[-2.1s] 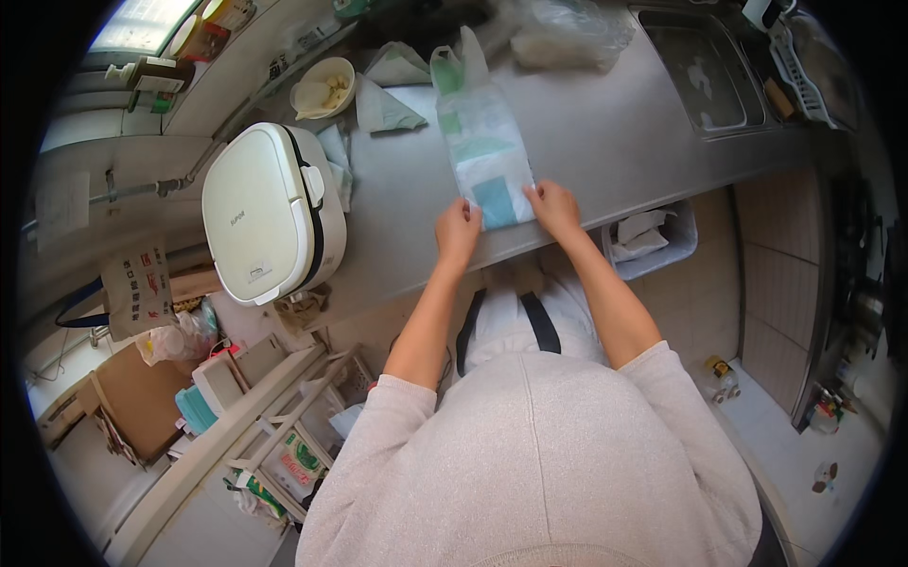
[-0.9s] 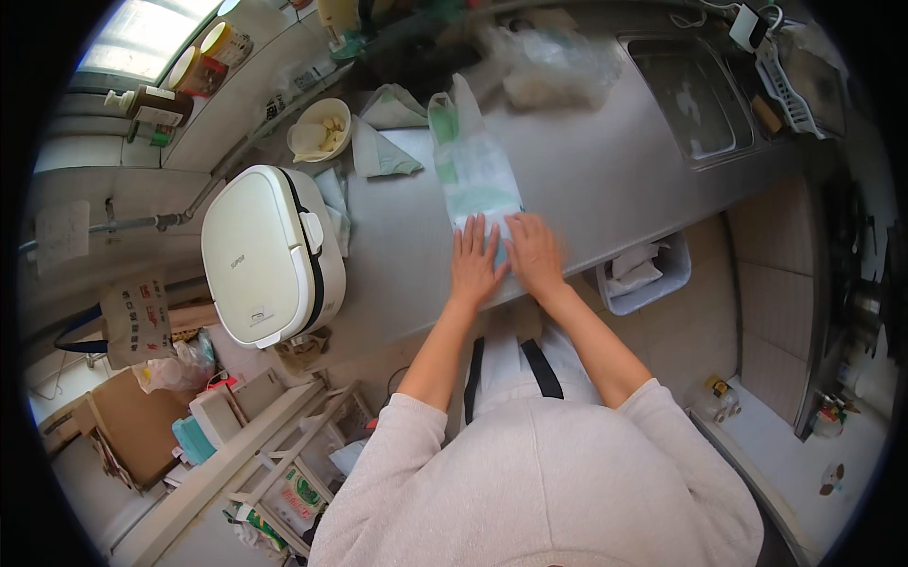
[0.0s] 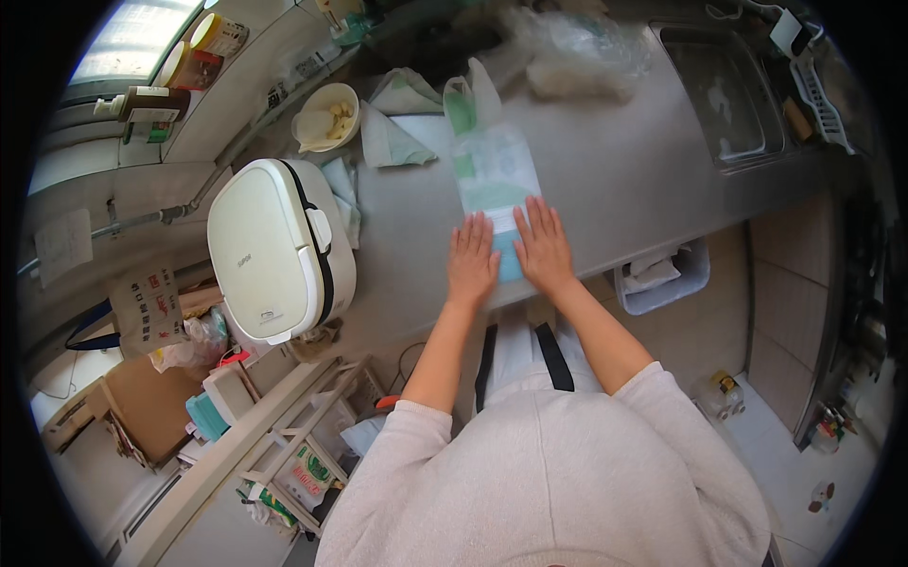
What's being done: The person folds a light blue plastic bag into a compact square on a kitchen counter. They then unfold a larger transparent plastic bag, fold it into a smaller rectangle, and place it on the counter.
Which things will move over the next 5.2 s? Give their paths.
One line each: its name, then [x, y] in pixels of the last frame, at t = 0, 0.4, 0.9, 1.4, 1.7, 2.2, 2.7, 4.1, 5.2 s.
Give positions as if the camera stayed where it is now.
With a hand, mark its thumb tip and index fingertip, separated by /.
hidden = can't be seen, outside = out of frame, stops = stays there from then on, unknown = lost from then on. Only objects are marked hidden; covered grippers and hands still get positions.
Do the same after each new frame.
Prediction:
light blue and green plastic bag: [495, 173] [489, 173] [494, 187] [494, 186] [492, 186] [492, 191] [487, 213] [470, 205] [479, 210]
left hand: [495, 253]/[488, 222] [512, 260]/[505, 224] [497, 260]/[483, 226] [522, 283]/[535, 253] [534, 308]/[537, 269] [525, 274]/[537, 245] [534, 307]/[538, 264] [537, 210]/[525, 211] unknown
right hand: [516, 241]/[518, 208] [515, 240]/[514, 206] [531, 284]/[525, 271] [557, 278]/[552, 258] [539, 291]/[538, 255] [556, 280]/[558, 241] [560, 284]/[548, 265] [547, 222]/[558, 229] [582, 228]/[589, 227]

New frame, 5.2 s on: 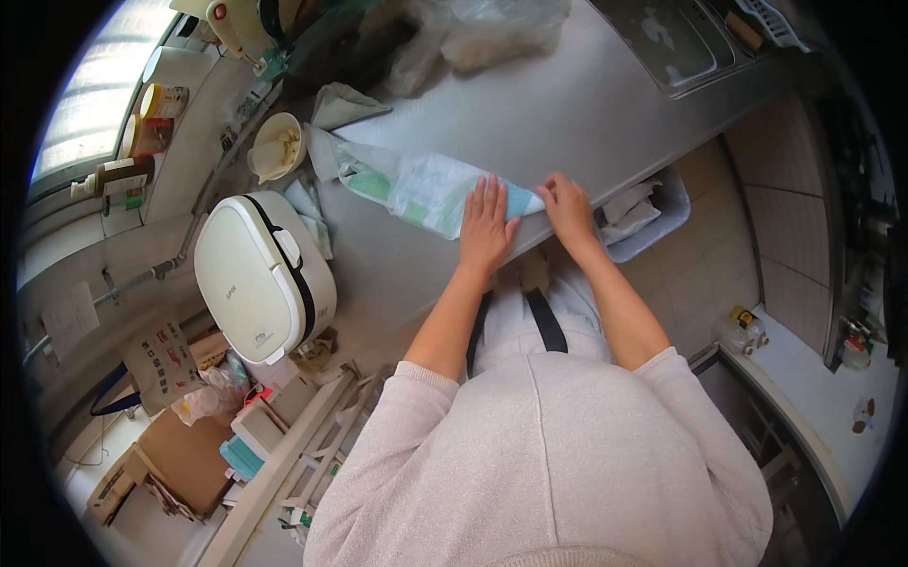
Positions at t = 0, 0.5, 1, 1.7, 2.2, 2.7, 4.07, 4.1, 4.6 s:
light blue and green plastic bag: [437, 194] [435, 194] [436, 193] [455, 193] [461, 194] [444, 166] stops
right hand: [542, 187]/[550, 184] [520, 245]/[518, 205] [518, 239]/[520, 197] [520, 266]/[509, 230] [532, 240]/[508, 217] [503, 195]/[489, 190] [487, 189]/[480, 161] stops

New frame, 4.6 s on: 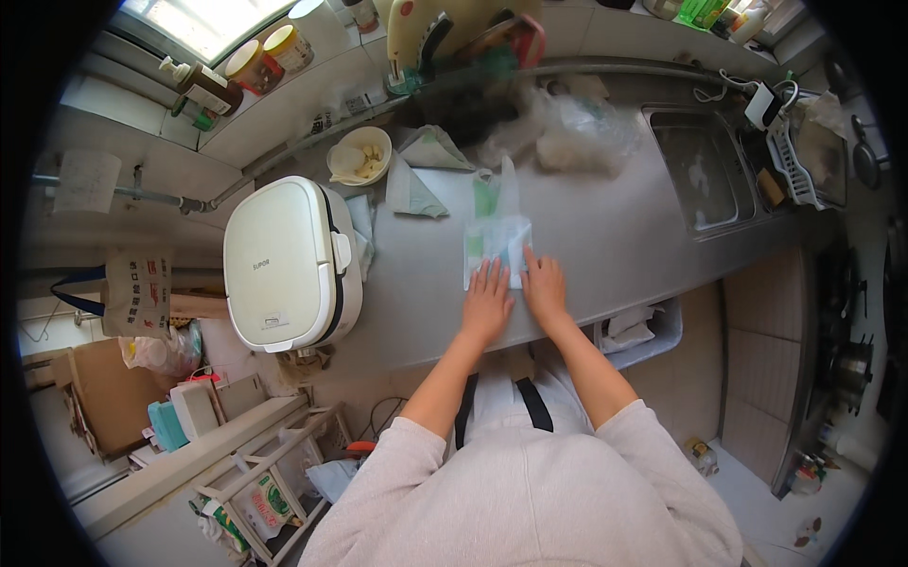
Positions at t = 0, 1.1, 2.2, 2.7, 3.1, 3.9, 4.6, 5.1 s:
light blue and green plastic bag: [495, 241] [494, 240] [508, 275] [517, 285] [520, 282] [523, 278] [517, 282] [512, 289]
right hand: [523, 274]/[526, 247] [499, 276]/[504, 245] [532, 335]/[520, 293] [525, 319]/[530, 305] [514, 291]/[528, 291] [515, 323]/[515, 288] [516, 325]/[520, 288] [522, 305]/[528, 294]

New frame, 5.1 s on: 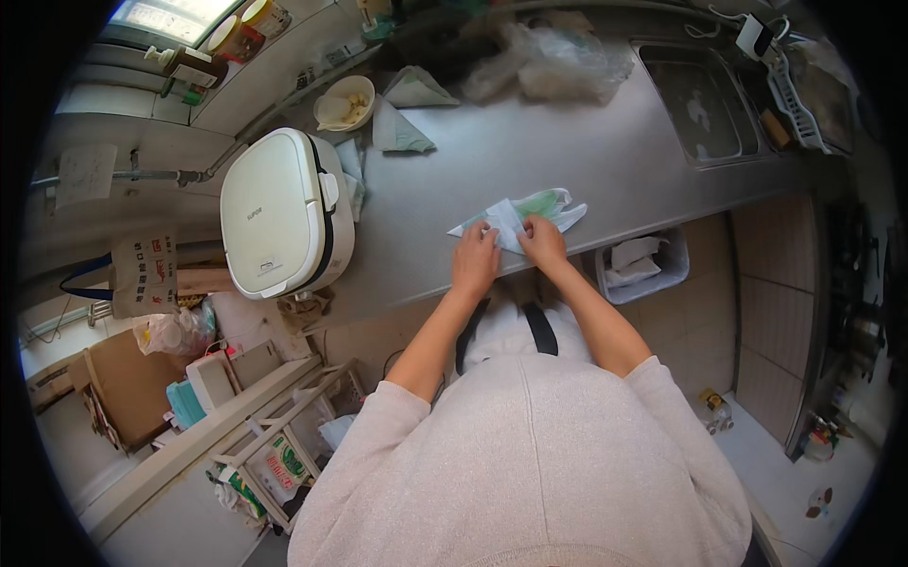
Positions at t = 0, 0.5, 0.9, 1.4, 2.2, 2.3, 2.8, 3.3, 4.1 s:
left hand: [498, 247]/[494, 230] [505, 234]/[503, 229] [504, 235]/[503, 231] [505, 229]/[497, 231] [516, 236]/[505, 221] [516, 238]/[506, 223] [511, 234]/[503, 226] [509, 234]/[502, 227] [506, 240]/[502, 231]
right hand: [520, 237]/[526, 225] [525, 233]/[527, 225] [519, 240]/[523, 233] [516, 257]/[510, 242] [549, 250]/[559, 225] [553, 236]/[557, 225] [516, 228]/[518, 224] [513, 244]/[516, 219] [509, 230]/[522, 214]

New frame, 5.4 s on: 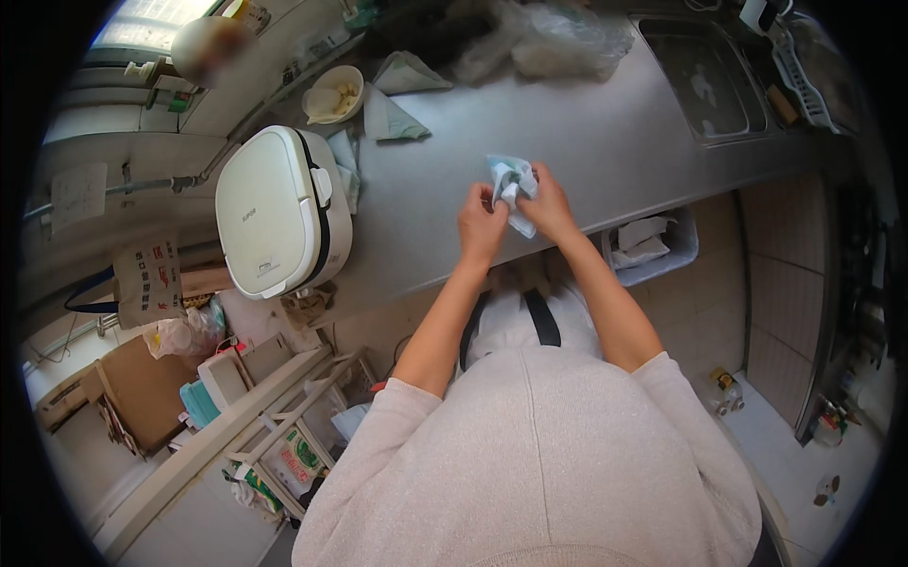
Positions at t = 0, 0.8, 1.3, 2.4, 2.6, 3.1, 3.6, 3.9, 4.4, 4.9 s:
light blue and green plastic bag: [512, 187] [510, 187] [518, 193] [508, 197] [510, 193] [508, 189] [504, 195] [499, 203] [512, 214] [502, 221]
left hand: [502, 200]/[494, 197] [512, 212]/[505, 207] [511, 215]/[505, 207] [516, 222]/[506, 197] [519, 216]/[503, 192] [513, 211]/[500, 185] [505, 213]/[492, 189] [511, 224]/[493, 199] [516, 220]/[500, 205] [498, 208]/[488, 210]
right hand: [512, 192]/[524, 167] [519, 198]/[523, 195] [517, 198]/[538, 176] [513, 203]/[514, 184] [519, 200]/[516, 191] [523, 192]/[526, 169] [529, 207]/[532, 193] [519, 207]/[526, 200] [516, 227]/[520, 215] [516, 230]/[526, 220]

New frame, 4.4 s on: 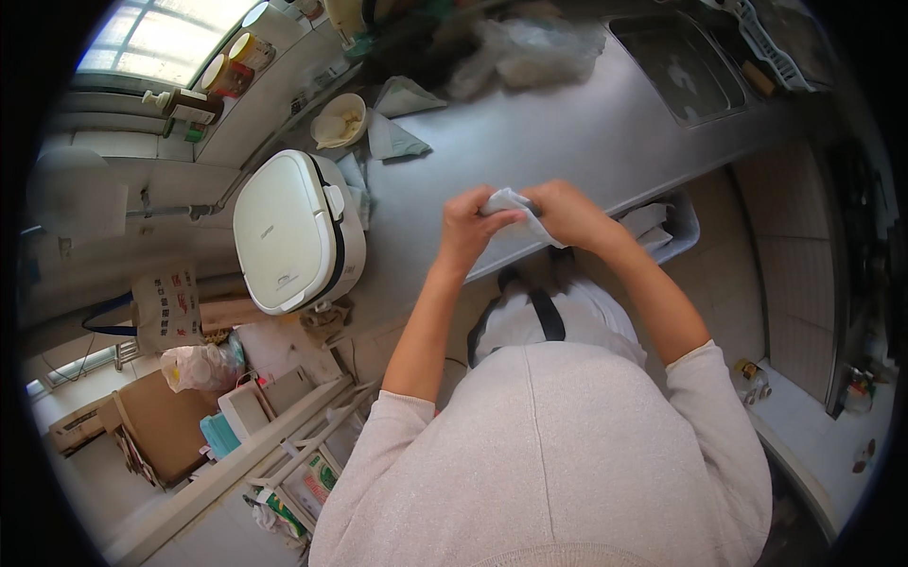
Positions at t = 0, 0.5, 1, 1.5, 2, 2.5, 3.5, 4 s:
light blue and green plastic bag: [512, 208] [504, 219] [496, 212] [501, 187] [506, 188] [496, 184] [495, 202] [484, 193]
left hand: [516, 213]/[500, 201] [499, 205]/[490, 208] [476, 190]/[477, 198] [509, 213]/[496, 184] [513, 217]/[502, 187] [504, 230]/[495, 201] [480, 219]/[474, 201] [501, 227]/[489, 193]
right hand: [517, 220]/[520, 209] [519, 226]/[528, 217] [515, 206]/[516, 209] [514, 220]/[503, 185] [515, 231]/[507, 190] [504, 212]/[493, 180] [521, 196]/[513, 181] [500, 222]/[488, 191]

